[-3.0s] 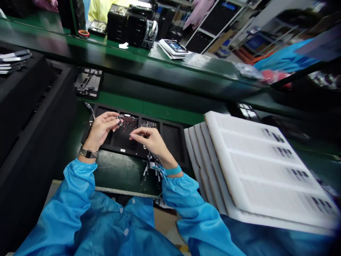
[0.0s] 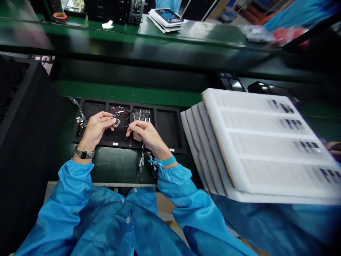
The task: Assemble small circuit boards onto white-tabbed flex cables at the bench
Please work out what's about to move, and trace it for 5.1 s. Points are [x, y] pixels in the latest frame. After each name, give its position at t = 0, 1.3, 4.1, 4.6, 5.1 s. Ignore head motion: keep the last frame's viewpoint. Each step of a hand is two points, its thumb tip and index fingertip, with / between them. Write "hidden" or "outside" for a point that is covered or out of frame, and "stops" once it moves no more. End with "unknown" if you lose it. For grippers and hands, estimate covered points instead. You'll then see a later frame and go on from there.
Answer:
bunch of flex cables with circuit boards: hidden hidden [142, 113] [124, 131] [105, 149]
thin dark tweezers: hidden hidden [195, 241] [183, 218] [175, 203]
left hand: [118, 120]/[112, 117] [84, 126]/[93, 120] [154, 103]/[149, 97] unknown
right hand: [128, 125]/[129, 131] [153, 114]/[151, 117] [190, 240]/[185, 237] unknown

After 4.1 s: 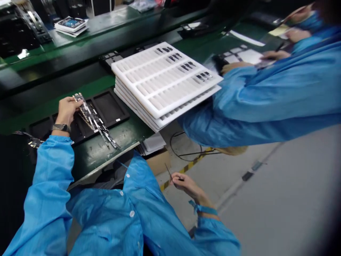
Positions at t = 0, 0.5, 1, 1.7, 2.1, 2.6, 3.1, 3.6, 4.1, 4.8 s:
white-tabbed flex cable with small circuit board: hidden hidden hidden hidden [33, 165] [62, 140] [69, 142] [69, 144] [70, 146] [74, 144]
bunch of flex cables with circuit boards: [84, 112] [78, 134] [72, 157] [69, 161] stops
thin dark tweezers: [173, 176] [164, 167] [159, 160] hidden hidden hidden hidden hidden [83, 129] [82, 129]

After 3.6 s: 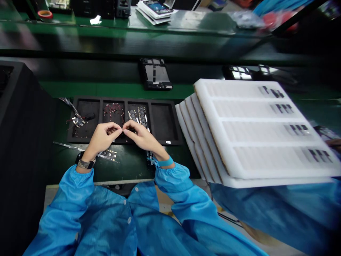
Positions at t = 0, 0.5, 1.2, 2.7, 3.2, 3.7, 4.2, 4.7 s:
white-tabbed flex cable with small circuit board: [112, 139] [113, 141] [119, 142] [112, 141] [79, 95] [68, 105] [67, 107] [81, 110]
thin dark tweezers: hidden [134, 132] [133, 131] [127, 130] hidden hidden hidden hidden
left hand: [123, 130]/[123, 132] [122, 130]/[121, 126] [124, 130]/[119, 126] [114, 127]/[109, 123] [64, 109]/[59, 108] [64, 111]/[60, 110] [69, 112]/[63, 110] [84, 115]/[77, 112]
right hand: [123, 130]/[123, 131] [124, 131]/[125, 134] [124, 130]/[124, 134] [124, 127]/[138, 129] [118, 113]/[117, 114] [109, 109]/[109, 110] [109, 111]/[107, 111] [106, 116]/[108, 118]

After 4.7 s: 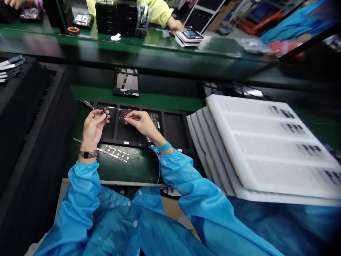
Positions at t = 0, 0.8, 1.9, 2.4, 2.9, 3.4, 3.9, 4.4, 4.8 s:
white-tabbed flex cable with small circuit board: [110, 110] [131, 114] [138, 116] [112, 67] [123, 75] [127, 78] stops
bunch of flex cables with circuit boards: [112, 151] [112, 151] [112, 151] [112, 151] [112, 151] [107, 153] [107, 155] [106, 154] [102, 154]
left hand: [107, 115]/[100, 112] [123, 121]/[117, 117] [126, 121]/[119, 118] [104, 80]/[109, 79] [107, 85]/[107, 81] [121, 158]/[124, 150] [124, 158]/[127, 156] [124, 158]/[127, 158] [128, 156]/[127, 157]
right hand: [124, 119]/[125, 120] [125, 124]/[124, 125] [126, 123]/[127, 125] [157, 118]/[160, 128] [156, 120]/[155, 124] [148, 127]/[148, 129] [146, 129]/[148, 128] [144, 130]/[144, 131] [143, 132]/[143, 133]

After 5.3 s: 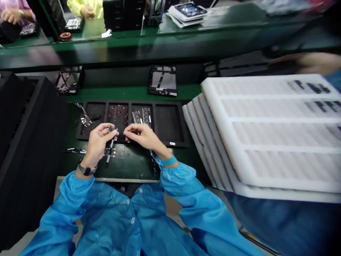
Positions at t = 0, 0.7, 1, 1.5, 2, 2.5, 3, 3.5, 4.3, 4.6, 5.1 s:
white-tabbed flex cable with small circuit board: [112, 142] [120, 143] [119, 144] [119, 145] [118, 146] [98, 130] [99, 129] [100, 129] [102, 123] [100, 113] [109, 118]
left hand: [118, 131]/[114, 126] [124, 129]/[121, 127] [124, 130]/[122, 128] [126, 132]/[122, 130] [125, 133]/[122, 131] [87, 117]/[85, 115] [88, 118]/[85, 116] [90, 118]/[87, 116] [92, 119]/[90, 113] [89, 119]/[85, 114] [107, 122]/[105, 119]
right hand: [122, 134]/[124, 136] [122, 133]/[125, 135] [122, 135]/[126, 137] [122, 136]/[124, 137] [122, 137]/[123, 138] [116, 117]/[119, 117] [119, 119]/[119, 119] [118, 122]/[119, 124] [113, 124]/[114, 126] [120, 113]/[126, 114] [113, 128]/[114, 130]

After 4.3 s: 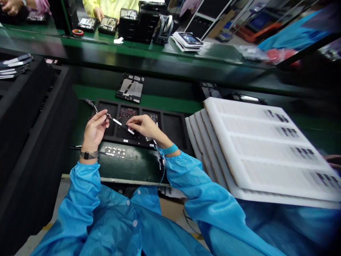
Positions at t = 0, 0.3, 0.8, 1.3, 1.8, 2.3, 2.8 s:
white-tabbed flex cable with small circuit board: [118, 122] [117, 112] [127, 119] [129, 120] [129, 122] [131, 124] [132, 124]
left hand: [107, 117]/[106, 111] [104, 116]/[102, 111] [126, 122]/[122, 119] [130, 125]/[125, 123] [132, 127]/[126, 125] [134, 129]/[127, 126] [134, 129]/[129, 126]
right hand: [127, 125]/[127, 127] [140, 115]/[143, 117] [132, 129]/[131, 131] [134, 128]/[133, 130] [132, 129]/[134, 131] [132, 133]/[135, 133] [134, 133]/[135, 131]

